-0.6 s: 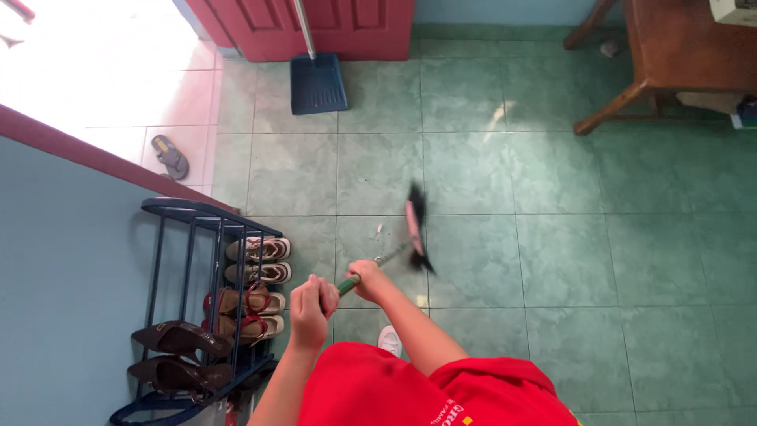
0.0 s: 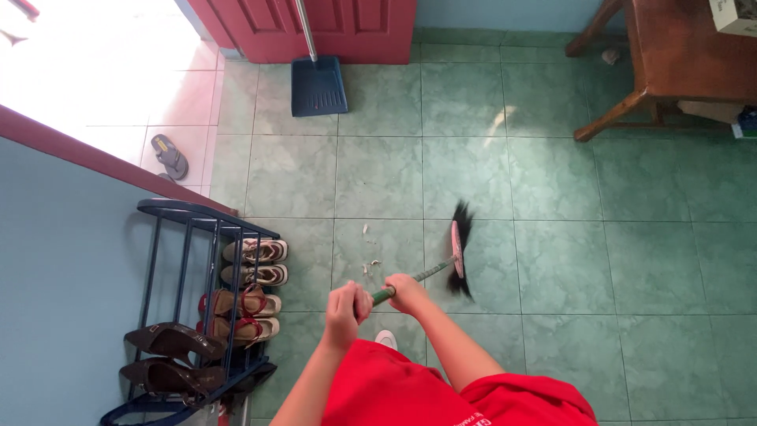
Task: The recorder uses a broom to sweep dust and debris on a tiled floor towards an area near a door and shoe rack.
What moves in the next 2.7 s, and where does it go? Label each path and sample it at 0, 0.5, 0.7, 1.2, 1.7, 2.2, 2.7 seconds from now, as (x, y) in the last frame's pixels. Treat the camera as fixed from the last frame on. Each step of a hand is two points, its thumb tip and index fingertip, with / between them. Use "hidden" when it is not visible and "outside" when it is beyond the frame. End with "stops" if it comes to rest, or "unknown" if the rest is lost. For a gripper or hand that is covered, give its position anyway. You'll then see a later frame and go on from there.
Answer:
broom with green handle and pink head: (423, 276) (341, 249) (359, 264) (329, 297) (244, 266) (304, 313) (253, 266)
left hand: (346, 281)/(353, 312) (263, 275)/(275, 308) (254, 277)/(264, 308) (227, 282)/(220, 311) (89, 276)/(92, 313) (198, 286)/(191, 316) (121, 268)/(122, 304)
right hand: (384, 290)/(390, 290) (311, 272)/(320, 273) (323, 280)/(331, 281) (294, 298)/(299, 298) (216, 266)/(224, 272) (277, 305)/(281, 304) (231, 264)/(240, 266)

